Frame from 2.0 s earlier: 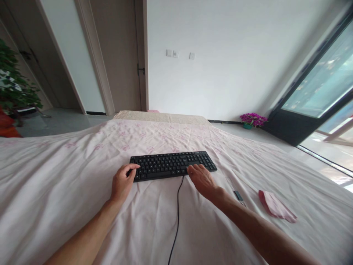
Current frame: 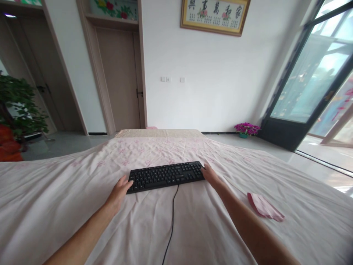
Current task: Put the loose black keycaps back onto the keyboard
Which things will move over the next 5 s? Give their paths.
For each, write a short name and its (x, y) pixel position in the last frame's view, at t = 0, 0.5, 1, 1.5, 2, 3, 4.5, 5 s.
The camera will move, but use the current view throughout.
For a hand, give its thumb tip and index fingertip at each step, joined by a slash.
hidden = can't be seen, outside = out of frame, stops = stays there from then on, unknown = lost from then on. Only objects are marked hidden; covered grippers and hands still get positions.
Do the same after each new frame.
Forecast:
black wired keyboard: (166, 176) (180, 163) (182, 161) (180, 162) (183, 162) stops
left hand: (131, 180)/(127, 176) (151, 163)/(148, 160) (157, 165)/(153, 159) (153, 172)/(149, 163) (120, 194)/(117, 182) (113, 192)/(108, 189) (74, 180)/(76, 177) (166, 182)/(165, 181)
right hand: (204, 169)/(203, 164) (213, 162)/(213, 159) unknown

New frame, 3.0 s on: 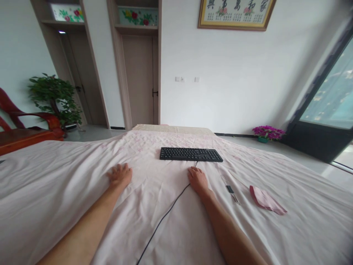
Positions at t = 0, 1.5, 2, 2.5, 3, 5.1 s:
left hand: (131, 168)/(127, 166) (105, 154)/(106, 152) (173, 167)/(172, 166) (170, 161)/(169, 163) (112, 151)/(110, 143) (120, 168)/(118, 163)

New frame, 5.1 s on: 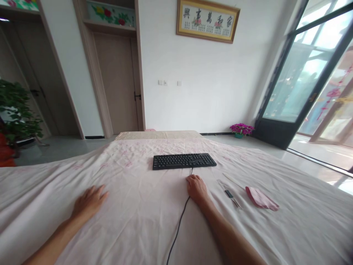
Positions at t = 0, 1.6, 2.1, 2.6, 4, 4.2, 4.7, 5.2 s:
black wired keyboard: (184, 161) (182, 162) (169, 171) (163, 178) (160, 181) stops
white brush with blue bristles: (233, 180) (233, 180) (233, 180) (233, 180) (233, 180) (233, 182) (182, 157) (166, 158)
right hand: (190, 183)/(186, 182) (208, 155)/(211, 155) (197, 166)/(197, 162) (205, 189)/(205, 179) (240, 182)/(236, 178) (241, 184)/(235, 181) (181, 157)/(181, 159) unknown

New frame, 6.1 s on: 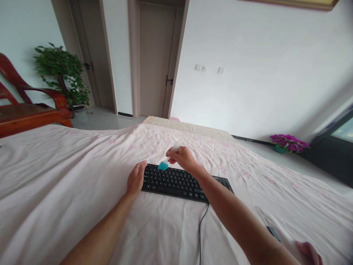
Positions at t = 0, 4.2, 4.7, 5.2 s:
white brush with blue bristles: (169, 158) hidden (172, 158) (161, 173)
left hand: (143, 165)/(147, 163) (142, 165)/(143, 160) (137, 163)/(137, 159) (137, 163)/(139, 159)

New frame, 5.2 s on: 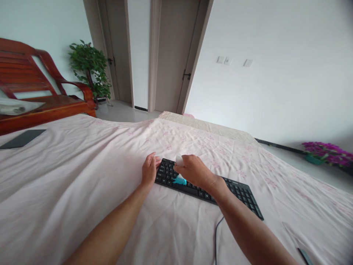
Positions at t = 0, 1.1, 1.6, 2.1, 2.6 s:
white brush with blue bristles: (180, 171) (183, 159) (214, 174) (246, 191) (328, 239)
right hand: (177, 166)/(181, 171) (186, 160)/(185, 166) unknown

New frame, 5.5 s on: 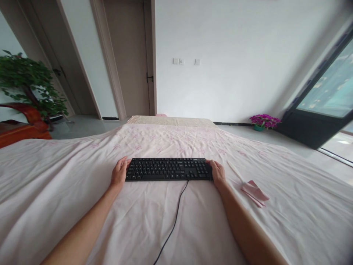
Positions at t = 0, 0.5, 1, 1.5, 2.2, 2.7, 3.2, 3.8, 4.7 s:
black-handled wire keycap puller: hidden hidden hidden (216, 168) (218, 169) hidden hidden (168, 152) (142, 153)

